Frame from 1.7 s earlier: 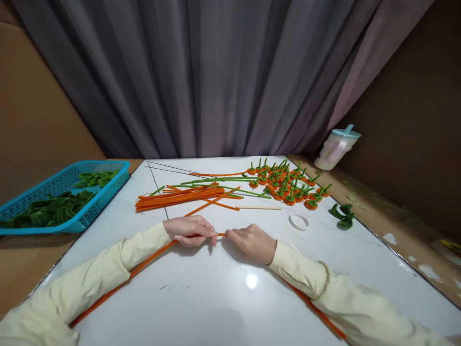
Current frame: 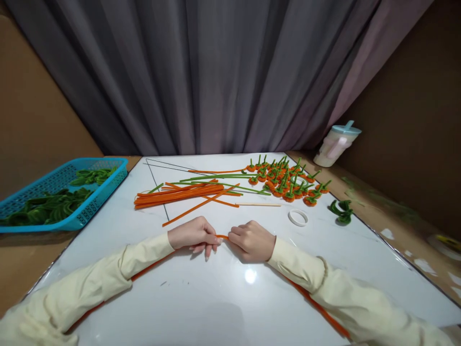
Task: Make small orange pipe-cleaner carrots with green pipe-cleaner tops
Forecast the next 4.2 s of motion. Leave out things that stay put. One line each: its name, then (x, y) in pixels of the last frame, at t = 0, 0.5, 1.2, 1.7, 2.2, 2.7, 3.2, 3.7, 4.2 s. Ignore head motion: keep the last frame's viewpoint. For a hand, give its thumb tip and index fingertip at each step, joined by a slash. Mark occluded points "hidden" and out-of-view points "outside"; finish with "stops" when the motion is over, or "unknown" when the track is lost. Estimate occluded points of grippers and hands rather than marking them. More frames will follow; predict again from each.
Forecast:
left hand: (225, 243)/(216, 254) (224, 227)/(210, 246) (230, 236)/(210, 245) (228, 232)/(208, 246) (227, 231)/(213, 248) (223, 238)/(210, 246) (219, 237)/(216, 249) (216, 236)/(221, 247) (213, 239)/(212, 250)

